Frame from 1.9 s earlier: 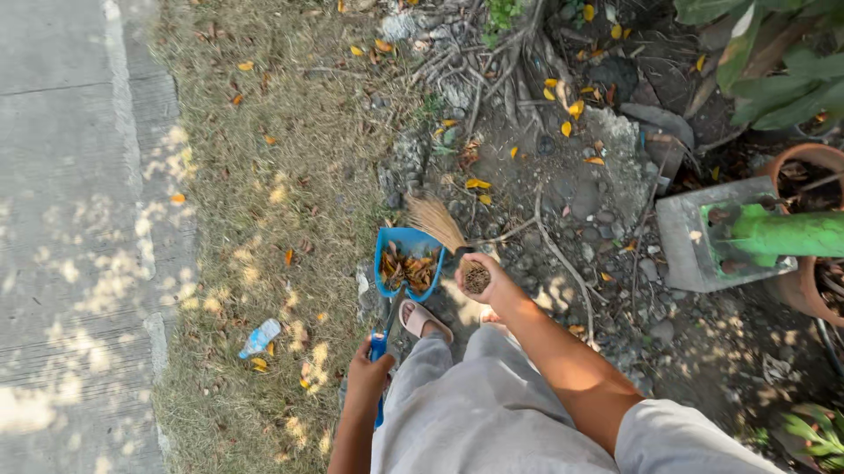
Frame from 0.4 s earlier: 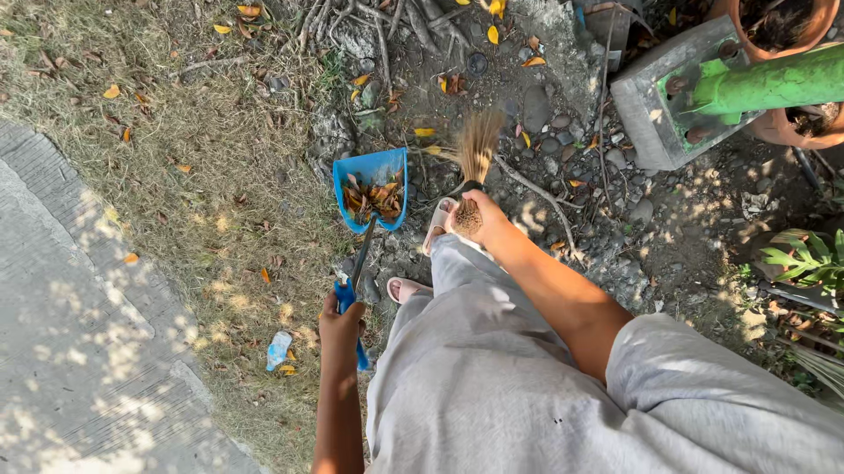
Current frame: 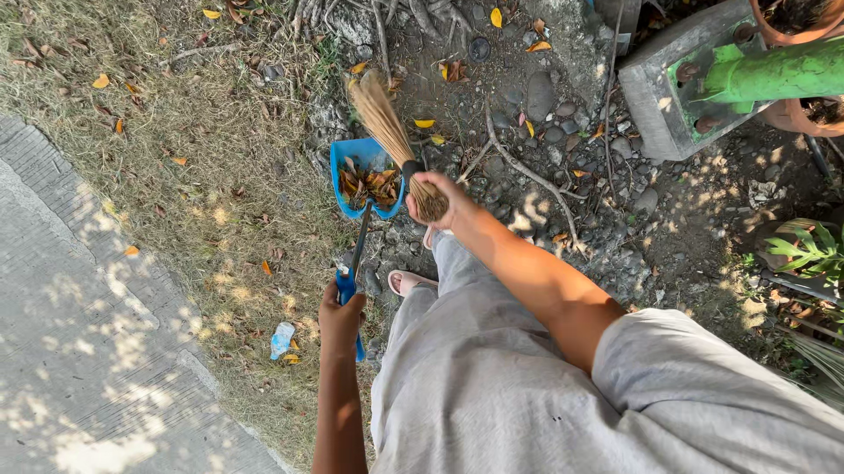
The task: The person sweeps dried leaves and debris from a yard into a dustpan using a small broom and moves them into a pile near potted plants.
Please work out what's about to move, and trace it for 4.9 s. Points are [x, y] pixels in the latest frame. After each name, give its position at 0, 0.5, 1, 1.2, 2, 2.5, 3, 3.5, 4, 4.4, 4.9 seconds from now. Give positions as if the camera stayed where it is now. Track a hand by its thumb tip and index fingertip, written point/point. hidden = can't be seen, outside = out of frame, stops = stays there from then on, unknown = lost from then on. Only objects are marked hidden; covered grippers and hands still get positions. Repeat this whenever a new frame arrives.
blue long-handled dustpan: [367, 178] [358, 153] [340, 157] [327, 156] [308, 154] [300, 163] [296, 159] [315, 111] [354, 31] outside outside
small stick broom: [397, 145] [410, 151] [439, 178] [450, 185] [430, 166] [358, 127] [366, 137] [463, 125] [345, 6] [401, 18] [436, 85]
heap of dried brown leaves: [368, 186] [359, 162] [334, 164] [321, 162] [302, 161] [295, 171] [289, 166] [308, 119] [329, 43] [329, 8] outside
left hand: [360, 294]/[351, 277] [351, 273]/[340, 250] [294, 247]/[291, 223] [283, 241]/[281, 217] [269, 239]/[266, 217] [257, 253]/[254, 225] [249, 249]/[245, 223] [268, 203]/[262, 174] [286, 135]/[286, 115] [251, 95]/[256, 78] [214, 48]/[225, 27]
right hand: [418, 175]/[416, 186] [433, 189]/[426, 202] [466, 211]/[457, 218] [456, 212]/[450, 215] [425, 200]/[415, 208] [357, 156]/[355, 165] [387, 162]/[378, 170] [469, 144]/[455, 151] [359, 39]/[348, 54] [385, 51]/[371, 57] [433, 107]/[421, 111]

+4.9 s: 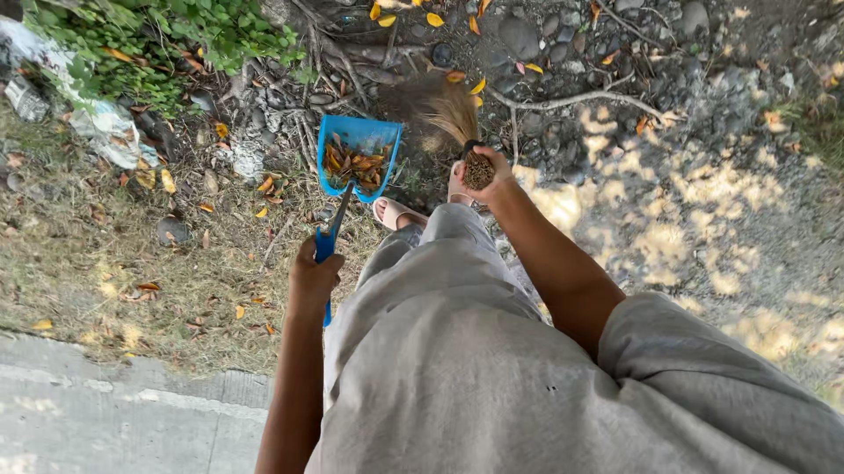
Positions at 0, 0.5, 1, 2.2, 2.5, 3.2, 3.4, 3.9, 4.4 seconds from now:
blue long-handled dustpan: [357, 157] [357, 141] [375, 91] outside outside outside outside outside outside
small stick broom: [463, 129] [475, 141] [437, 62] outside outside outside outside outside outside
heap of dried brown leaves: [355, 165] [354, 149] [372, 100] outside outside outside outside outside outside
left hand: [339, 259]/[330, 239] [325, 240]/[318, 223] [336, 189]/[329, 171] [362, 86]/[355, 72] [345, 62]/[339, 48] [329, 23]/[327, 9] [325, 21]/[325, 9] [314, 20]/[315, 9] outside
right hand: [474, 146]/[467, 156] [481, 159]/[470, 166] [452, 85]/[438, 100] outside outside outside outside outside outside

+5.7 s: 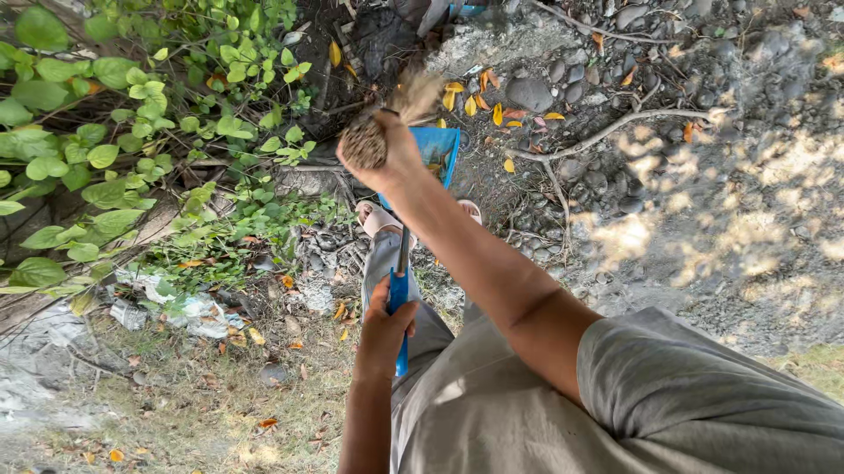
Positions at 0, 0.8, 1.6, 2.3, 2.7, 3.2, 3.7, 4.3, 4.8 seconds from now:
blue long-handled dustpan: [431, 158] [453, 177] [448, 208] [480, 204] [492, 194] [516, 183] [584, 173] [639, 146] [694, 156]
small stick broom: [396, 116] [431, 144] [460, 148] [501, 140] [552, 201] [567, 206] [649, 200] [657, 161] [741, 209]
heap of dried brown leaves: [434, 167] [461, 191] [443, 216] [478, 216] [489, 205] [510, 195] [576, 182] [628, 149] [684, 157]
cluster of yellow fallen leaves: [475, 100] [475, 100] [475, 100] [505, 96] [529, 107] [541, 90] stops
left hand: [415, 302]/[405, 275] [435, 312]/[424, 285] [447, 319]/[435, 294] [455, 312]/[448, 291] [440, 297]/[434, 281] [453, 271]/[447, 253] [506, 235]/[501, 217] [569, 173]/[572, 155] [630, 186]/[632, 166]
right hand: [376, 119]/[368, 122] [414, 173]/[414, 185] [460, 156]/[453, 166] [500, 156]/[493, 167] [555, 231]/[542, 242] [575, 228]/[563, 238] [642, 238]/[627, 244] [605, 233]/[609, 229] [686, 257]/[694, 253]

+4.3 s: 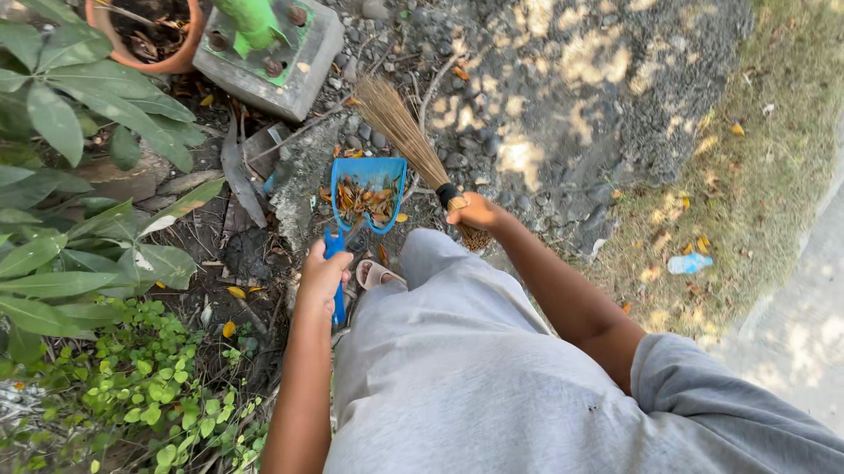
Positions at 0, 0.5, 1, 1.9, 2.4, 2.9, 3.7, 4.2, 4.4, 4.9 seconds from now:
blue long-handled dustpan: [367, 194] [408, 150] [428, 155] [381, 153] [376, 145] [370, 161] [363, 189] [355, 243] [353, 257] [344, 305]
small stick broom: [419, 155] [510, 100] [502, 117] [461, 72] [423, 98] [441, 72] [412, 116] [438, 142] [435, 168] [400, 175]
heap of dried brown leaves: [364, 201] [404, 158] [426, 163] [378, 161] [374, 154] [368, 169] [361, 199] [353, 253] [351, 267] [343, 316]
cluster of yellow fallen leaves: [326, 196] [326, 196] [326, 196] [326, 196] [326, 196] [326, 196] [326, 196] [326, 196] [326, 196] [346, 208]
left hand: [350, 255]/[344, 241] [396, 211]/[388, 196] [410, 219]/[403, 213] [397, 230]/[384, 219] [398, 220]/[387, 216] [397, 244]/[389, 237] [393, 274]/[377, 265] [385, 312]/[370, 305] [385, 326]/[369, 319] [384, 371]/[369, 364]
right hand: [452, 220]/[453, 214] [523, 161]/[529, 150] [569, 149]/[556, 125] [511, 100]/[499, 90] [487, 115]/[469, 97] [470, 100]/[460, 90] [449, 140]/[446, 127] [490, 167]/[484, 150] [475, 188]/[476, 180] [450, 194]/[441, 186]

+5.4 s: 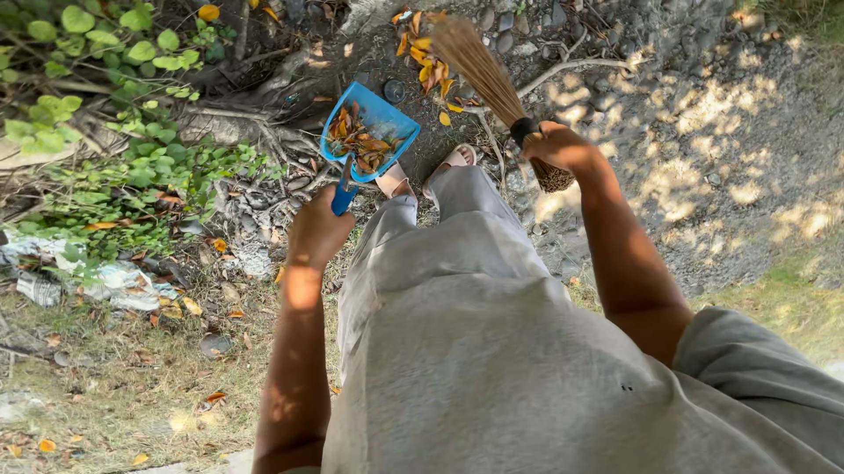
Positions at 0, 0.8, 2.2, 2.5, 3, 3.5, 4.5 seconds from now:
blue long-handled dustpan: [368, 132] [376, 149] [391, 80] [369, 50] [366, 31] [361, 32] [363, 45]
small stick broom: [501, 100] [502, 114] [531, 142] [518, 129] [464, 115] [478, 97] [451, 115]
heap of dried brown leaves: [359, 138] [367, 157] [375, 81] [354, 51] [351, 30] [352, 30] [355, 44]
cluster of yellow fallen leaves: [429, 63] [441, 90] [454, 77] [454, 77] [443, 52] [405, 39] [404, 55]
left hand: [349, 213]/[341, 204] [356, 230]/[345, 224] [316, 70]/[334, 56] [308, 34]/[325, 22] outside outside outside
right hand: [525, 154]/[522, 148] [535, 168]/[535, 151] [524, 182]/[526, 181] [510, 171]/[516, 165] [462, 151]/[462, 160] [490, 154]/[493, 143] [449, 159]/[448, 163]

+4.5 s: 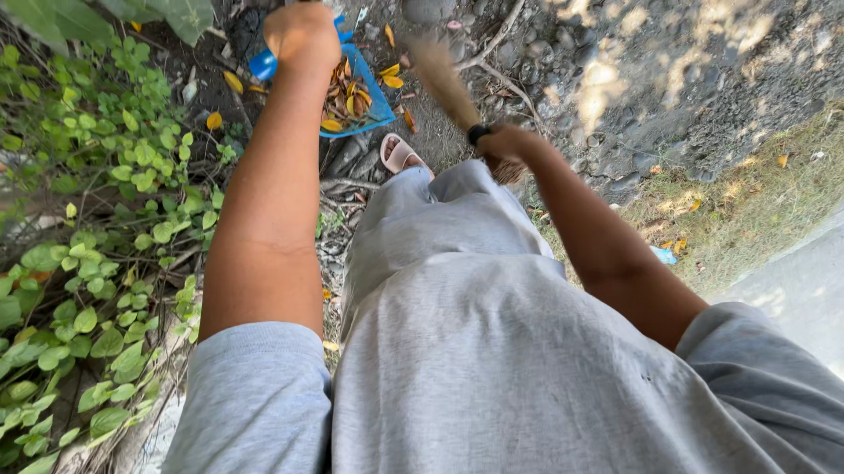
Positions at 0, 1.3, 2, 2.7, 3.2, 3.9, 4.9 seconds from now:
blue long-handled dustpan: [351, 95] [360, 115] [342, 105] [321, 108] [332, 102] [329, 105] [312, 109]
small stick broom: [459, 108] [456, 195] [477, 172] [401, 173] [398, 161] [410, 131] [378, 150]
heap of dried brown leaves: [344, 97] [354, 117] [337, 102] [316, 107] [319, 114] [321, 108] [306, 113]
cluster of yellow fallen leaves: [384, 76] [384, 76] [384, 76] [384, 76] [384, 76] [355, 50] [346, 65]
left hand: [312, 47]/[316, 43] [329, 79]/[324, 72] [298, 77]/[296, 62] [305, 73]/[301, 67] [310, 85]/[310, 79] [306, 85]/[299, 80] [299, 81]/[297, 75]
right hand: [477, 152]/[477, 151] [458, 232]/[457, 237] [479, 240]/[489, 222] [441, 244]/[441, 221] [413, 203]/[404, 212] [415, 178]/[418, 176] [403, 196]/[406, 190]

